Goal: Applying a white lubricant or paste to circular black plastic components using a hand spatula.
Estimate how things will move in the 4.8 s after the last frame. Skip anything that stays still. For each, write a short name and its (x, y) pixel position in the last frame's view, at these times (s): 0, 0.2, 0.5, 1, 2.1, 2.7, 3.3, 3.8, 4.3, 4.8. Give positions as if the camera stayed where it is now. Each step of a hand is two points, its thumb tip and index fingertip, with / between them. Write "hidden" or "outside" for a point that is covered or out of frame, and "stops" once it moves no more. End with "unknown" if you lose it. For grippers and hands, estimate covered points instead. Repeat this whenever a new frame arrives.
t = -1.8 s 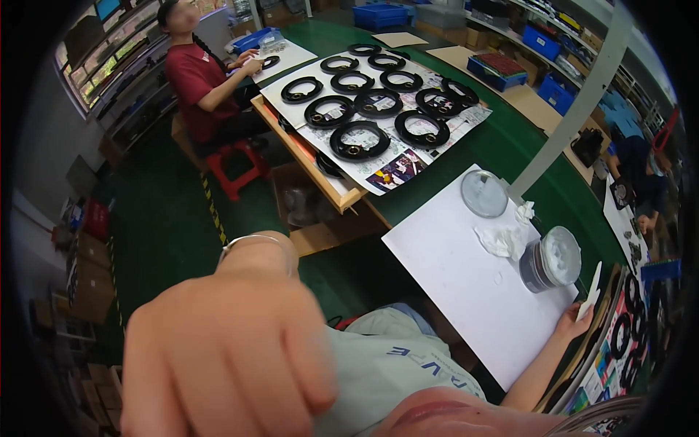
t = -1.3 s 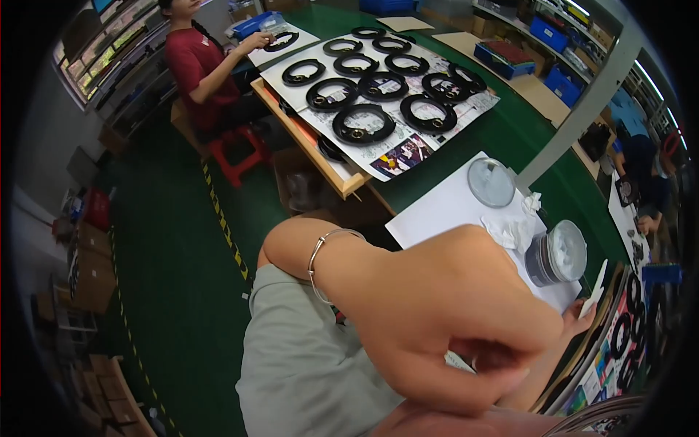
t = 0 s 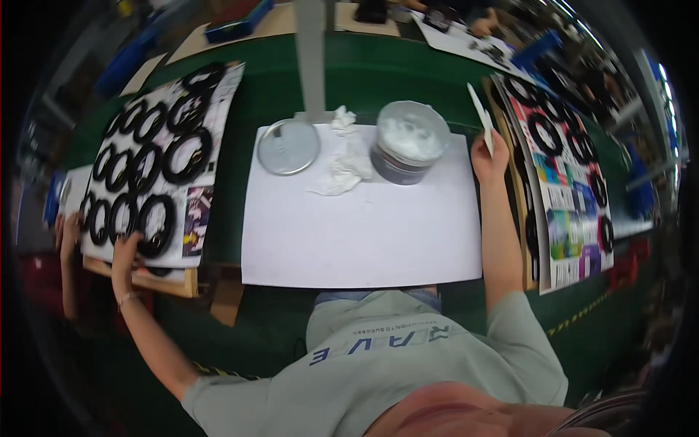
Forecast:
white plastic spatula: (483, 118) (481, 101) (457, 100) (446, 106) (486, 91) (490, 95) (492, 98) (491, 100) (491, 116) (473, 136)
black plastic ring with brass insert: (155, 226) (155, 226) (152, 228) (178, 231) (303, 179) (319, 164) (329, 166) (329, 162) (335, 165) (340, 160)
left hand: (137, 230)/(138, 243) (132, 238)/(138, 243) (125, 249)/(129, 244) (153, 273)/(150, 242) (290, 213)/(285, 190) (304, 199)/(297, 175) (311, 203)/(307, 175) (315, 198)/(309, 173) (323, 202)/(316, 171) (327, 198)/(324, 165)
right hand: (495, 131)/(490, 127) (501, 102)/(494, 100) (460, 86)/(465, 72) (449, 90)/(454, 78) (507, 89)/(499, 90) (514, 101)/(503, 97) (519, 108)/(509, 106) (517, 110)/(508, 106) (515, 129)/(511, 118) (494, 144)/(501, 130)

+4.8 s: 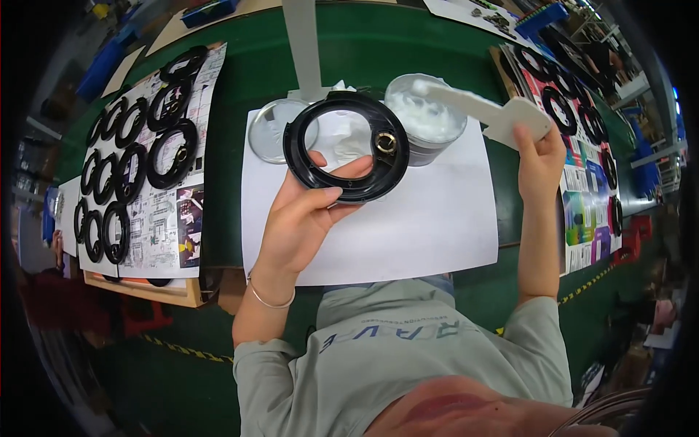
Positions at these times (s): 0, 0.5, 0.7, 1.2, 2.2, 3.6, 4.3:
white plastic spatula: (494, 115) (472, 169) (473, 176) (459, 185) (483, 152) (470, 159) (490, 196)
black plastic ring with brass insert: (346, 147) (360, 150) (361, 151) (356, 150) (348, 150) (328, 159) (346, 162)
left hand: (333, 193)/(328, 154) (333, 188)/(338, 148) (332, 188)/(339, 149) (338, 196)/(338, 160) (345, 213)/(333, 174) (323, 202)/(309, 186) (341, 208)/(323, 199)
right hand: (518, 125)/(524, 109) (497, 189)/(501, 178) (497, 201)/(503, 188) (489, 210)/(487, 201) (508, 166)/(512, 144) (493, 187)/(483, 174) (516, 218)/(521, 196)

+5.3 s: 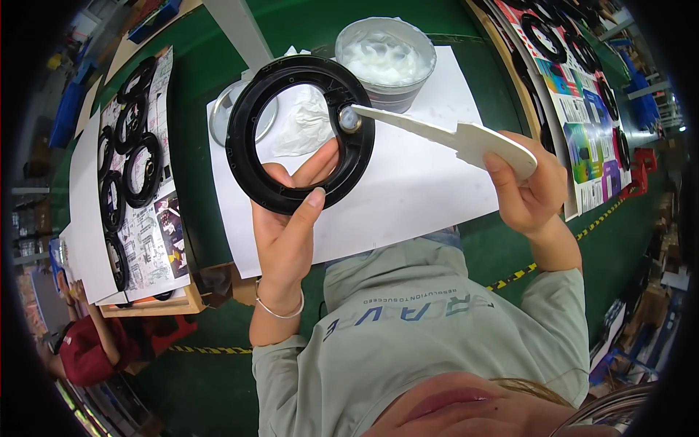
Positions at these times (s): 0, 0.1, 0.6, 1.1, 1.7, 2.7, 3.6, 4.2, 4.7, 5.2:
white plastic spatula: (459, 140) (460, 139) (449, 145) (454, 148) (454, 126) (467, 157) (456, 157) (460, 112) (460, 113) (504, 86)
black plastic ring with brass insert: (300, 134) (301, 134) (304, 136) (300, 136) (289, 139) (318, 136) (316, 136) (312, 132) (304, 139) (311, 140)
left hand: (320, 193)/(291, 181) (322, 192)/(292, 180) (324, 195)/(293, 180) (318, 195)/(289, 183) (301, 187)/(278, 183) (323, 189)/(301, 182) (330, 194)/(303, 180) (325, 187)/(298, 172) (309, 188)/(285, 179) (312, 189)/(291, 177)
right hand: (486, 154)/(492, 136) (488, 155)/(494, 137) (487, 158)/(482, 142) (498, 153)/(489, 145) (484, 152)/(475, 140) (515, 168)/(508, 154) (498, 173)/(490, 160) (494, 119)/(481, 100) (488, 139)/(479, 125) (526, 107)/(526, 90)

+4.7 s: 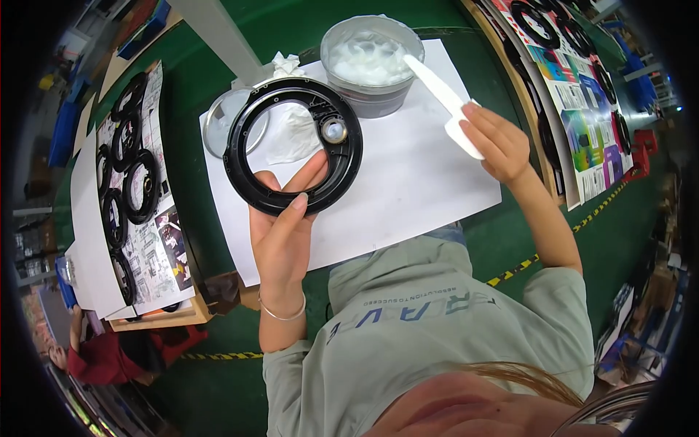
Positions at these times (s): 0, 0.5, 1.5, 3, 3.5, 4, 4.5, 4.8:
white plastic spatula: (451, 107) (495, 76) (483, 42) (447, 148) (452, 136) (444, 145) (472, 107) (442, 97)
black plastic ring with brass insert: (293, 147) (300, 148) (298, 154) (318, 151) (309, 149) (306, 150) stops
left hand: (302, 196)/(277, 189) (305, 197)/(283, 187) (309, 202)/(286, 193) (310, 197)/(294, 173) (310, 198)/(290, 180) (309, 200)/(286, 184) (310, 202)/(287, 185) (306, 203)/(283, 190)
right hand: (482, 132)/(471, 118) (519, 96)/(518, 78) (496, 38)/(494, 15) (490, 150)/(480, 144) (497, 149)/(483, 141) (489, 153)/(481, 144) (512, 122)/(512, 94) (477, 117)/(468, 101)

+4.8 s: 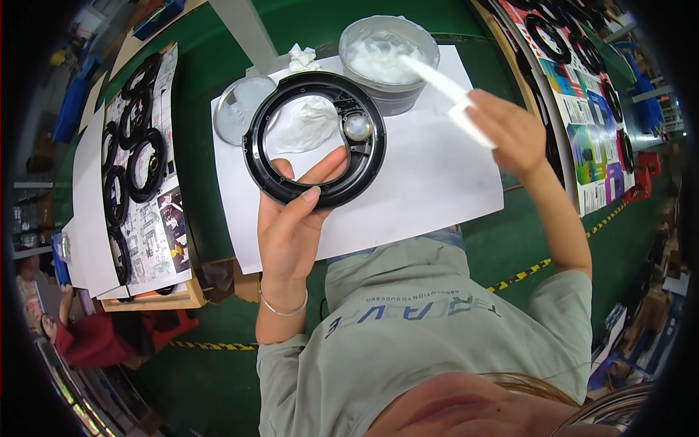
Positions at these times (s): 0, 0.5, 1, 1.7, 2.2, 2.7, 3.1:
white plastic spatula: (454, 101) (517, 104) (465, 152) (453, 153) (455, 151) (453, 102) (506, 63)
black plastic ring with brass insert: (315, 140) (316, 139) (319, 141) (318, 141) (312, 139) (304, 138) (293, 145)
left hand: (315, 190)/(293, 175) (315, 189)/(296, 175) (324, 192)/(302, 178) (327, 194)/(304, 180) (330, 194)/(304, 176) (322, 189)/(287, 137) (313, 189)/(286, 154)
right hand: (487, 122)/(480, 106) (543, 131)/(543, 110) (507, 171)/(495, 155) (496, 170)/(485, 157) (490, 164)/(482, 149) (485, 117)/(465, 103) (528, 91)/(526, 78)

